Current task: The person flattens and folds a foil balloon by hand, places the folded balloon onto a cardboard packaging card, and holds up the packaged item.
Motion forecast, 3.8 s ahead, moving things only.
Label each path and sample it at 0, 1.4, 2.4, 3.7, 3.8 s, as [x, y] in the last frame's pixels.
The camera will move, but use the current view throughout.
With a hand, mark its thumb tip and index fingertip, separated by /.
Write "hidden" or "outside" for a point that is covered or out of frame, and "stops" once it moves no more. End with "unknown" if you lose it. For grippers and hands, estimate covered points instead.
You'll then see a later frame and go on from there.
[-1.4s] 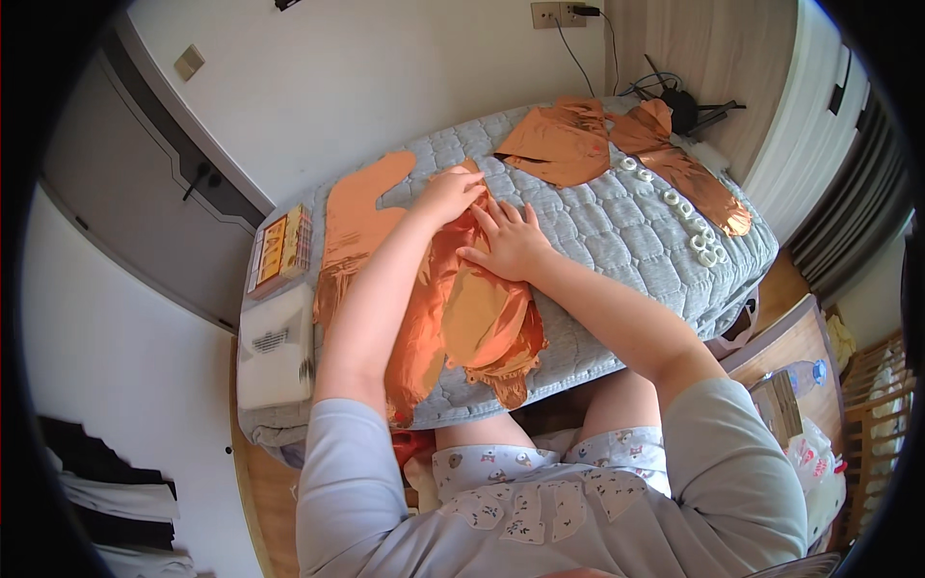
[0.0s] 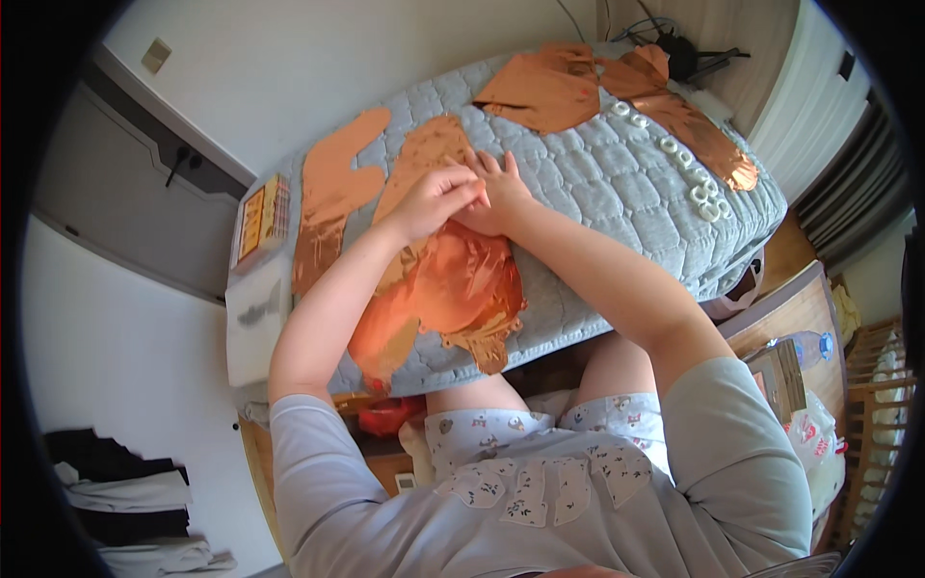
left hand: [475, 185]/[485, 194] [406, 309]/[428, 292] [454, 287]/[470, 258] [452, 338]/[433, 259] [452, 342]/[432, 266]

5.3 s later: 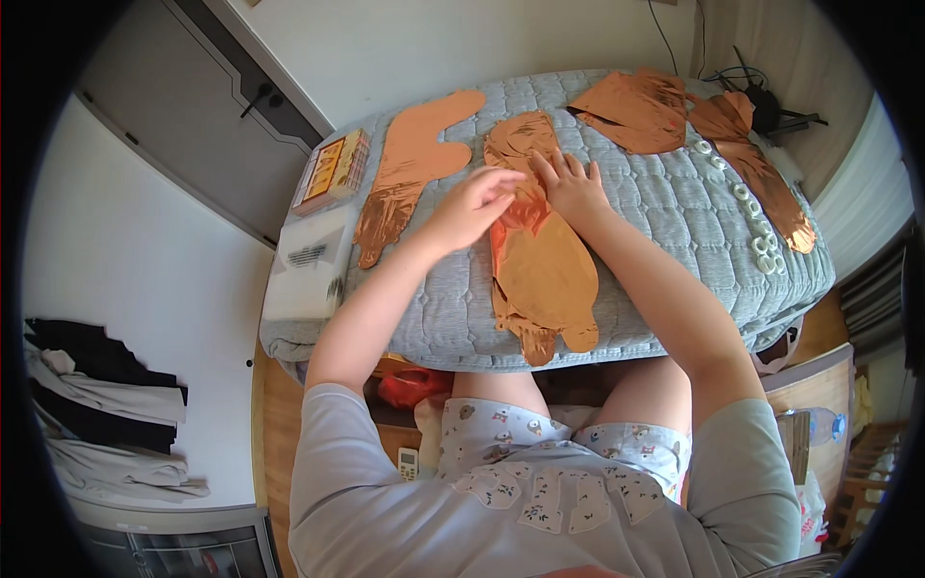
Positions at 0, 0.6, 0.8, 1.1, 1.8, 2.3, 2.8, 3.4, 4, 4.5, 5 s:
left hand: [519, 204]/[524, 176] [510, 231]/[506, 169] [513, 232]/[509, 170] [515, 238]/[512, 174] [520, 239]/[518, 177] [519, 222]/[523, 173] [503, 162]/[497, 131] [530, 234]/[540, 190] [533, 253]/[541, 192] [532, 269]/[544, 194] unknown
right hand: [545, 186]/[537, 151] [539, 189]/[551, 157] [532, 193]/[549, 166] [550, 189]/[545, 158] [528, 219]/[521, 205] [524, 307]/[500, 266] [522, 312]/[494, 269] [548, 240]/[524, 228] [564, 209]/[561, 198] [610, 261]/[588, 243] [564, 270]/[545, 255]

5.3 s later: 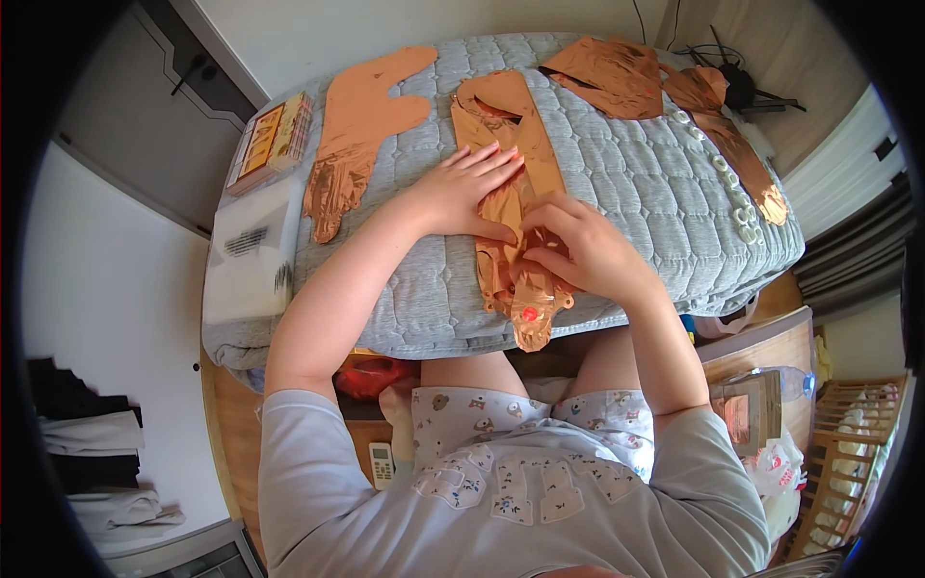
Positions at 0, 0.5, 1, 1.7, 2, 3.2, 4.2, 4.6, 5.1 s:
rose-gold foil balloon: [517, 202] [515, 202] [511, 205] [516, 206] [514, 210] [521, 249] [527, 255] [528, 254] [522, 190]
left hand: [505, 244]/[517, 157] [498, 234]/[517, 154] [507, 240]/[517, 156] [505, 238]/[516, 158] [504, 239]/[514, 158] [513, 290]/[533, 211] [482, 315]/[526, 281] [481, 309]/[526, 279] [497, 242]/[489, 236]
right hand: [538, 253]/[521, 212] [529, 262]/[516, 224] [532, 255]/[522, 201] [547, 278]/[530, 177] [557, 296]/[519, 188] [563, 296]/[537, 277] [577, 302]/[555, 273] [566, 309]/[545, 289] [545, 231]/[550, 234]

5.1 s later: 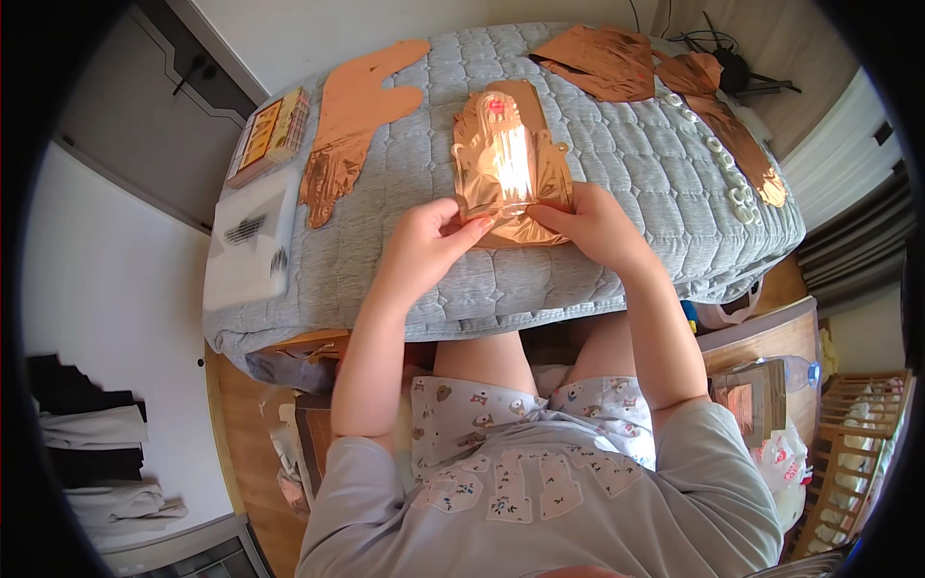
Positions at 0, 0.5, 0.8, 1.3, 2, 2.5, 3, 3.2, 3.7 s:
rose-gold foil balloon: [510, 171] [505, 170] [504, 169] [506, 171] [505, 173] [509, 170] [507, 195] stops
left hand: [485, 222]/[479, 217] [476, 228]/[448, 198] [523, 280]/[512, 228] [526, 300]/[519, 235] [524, 303]/[516, 237] [510, 314]/[506, 247] [476, 300]/[487, 287] [471, 300]/[483, 294] [493, 311]/[476, 235]
right hand: [535, 211]/[541, 215] [531, 212]/[546, 217] [528, 212]/[547, 211] [569, 231]/[571, 194] [566, 279]/[559, 245] [556, 292]/[561, 240] [577, 283]/[568, 270] [580, 284]/[572, 277] [559, 290]/[564, 238]

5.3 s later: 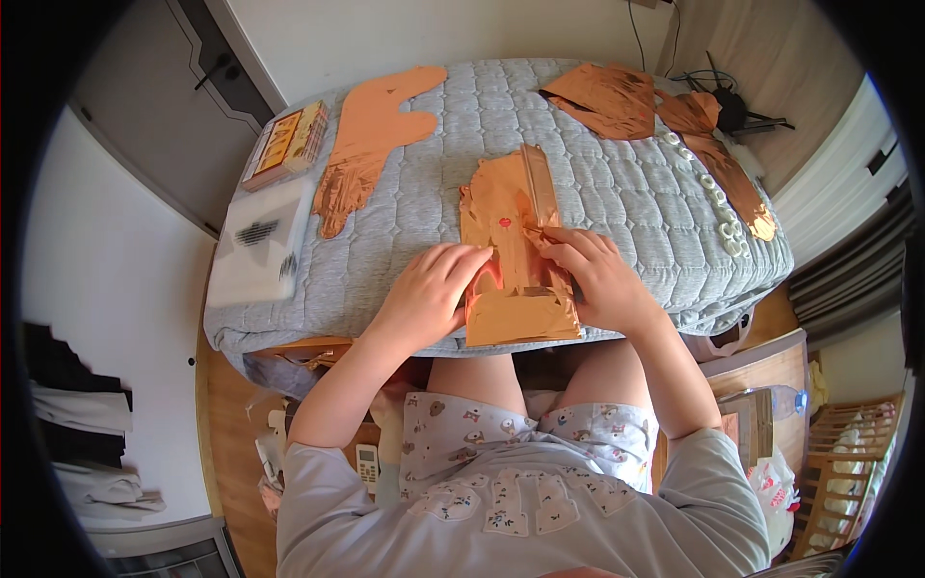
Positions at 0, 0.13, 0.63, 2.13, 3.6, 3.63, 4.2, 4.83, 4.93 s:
rose-gold foil balloon: [517, 253] [517, 253] [518, 251] [519, 257] [519, 255] [520, 255] [504, 210] stops
left hand: [476, 295]/[488, 255] [476, 295]/[486, 255] [469, 286]/[489, 257] [468, 294]/[486, 256] [486, 281]/[506, 265] [486, 281]/[505, 265] [480, 236]/[441, 185] [476, 253]/[453, 191] [475, 253]/[452, 192]
right hand: [559, 287]/[548, 253] [557, 288]/[546, 247] [550, 285]/[537, 242] [567, 288]/[550, 258] [555, 291]/[535, 265] [555, 292]/[537, 265] [537, 219]/[549, 211] [532, 217]/[559, 176] [532, 218]/[559, 177]

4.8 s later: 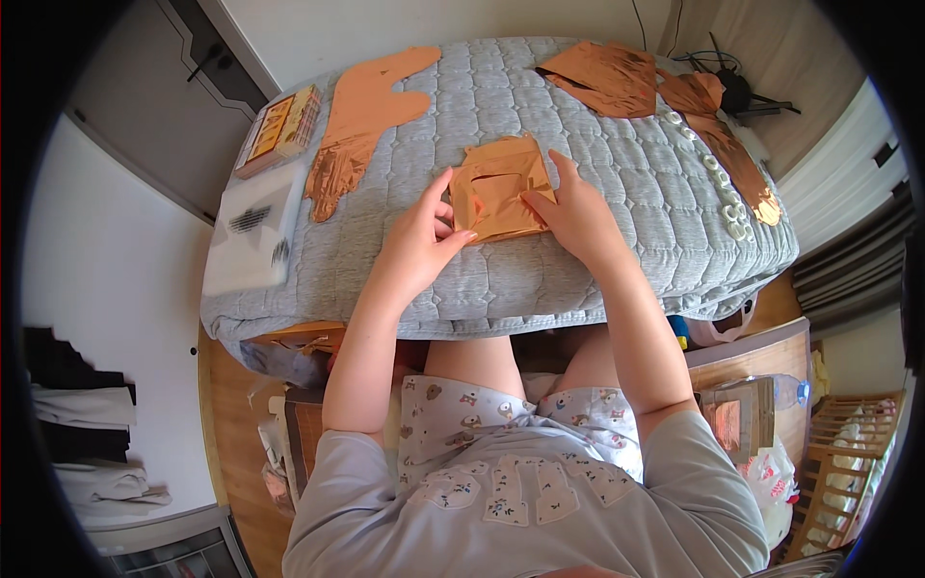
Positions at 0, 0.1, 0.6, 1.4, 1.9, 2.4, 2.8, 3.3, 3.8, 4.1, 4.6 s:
rose-gold foil balloon: [502, 191] [501, 191] [515, 188] [513, 190] [510, 189] [503, 195] [502, 194] [509, 190] [491, 257] [507, 225] [515, 214]
left hand: [470, 234]/[446, 171] [469, 233]/[445, 171] [517, 213]/[495, 164] [524, 228]/[495, 166] [515, 217]/[484, 160] [466, 257]/[463, 164] [462, 264]/[453, 160] [490, 268]/[507, 188] [477, 300]/[494, 262] [480, 216]/[475, 200] [493, 186]/[516, 150]
right hand: [528, 196]/[556, 154] [528, 197]/[555, 155] [544, 190]/[566, 147] [573, 245]/[563, 206] [549, 238]/[522, 164] [557, 242]/[522, 163] [555, 242]/[522, 157] [553, 242]/[519, 159] [552, 302]/[520, 226] [548, 245]/[541, 239] [545, 192]/[545, 210]

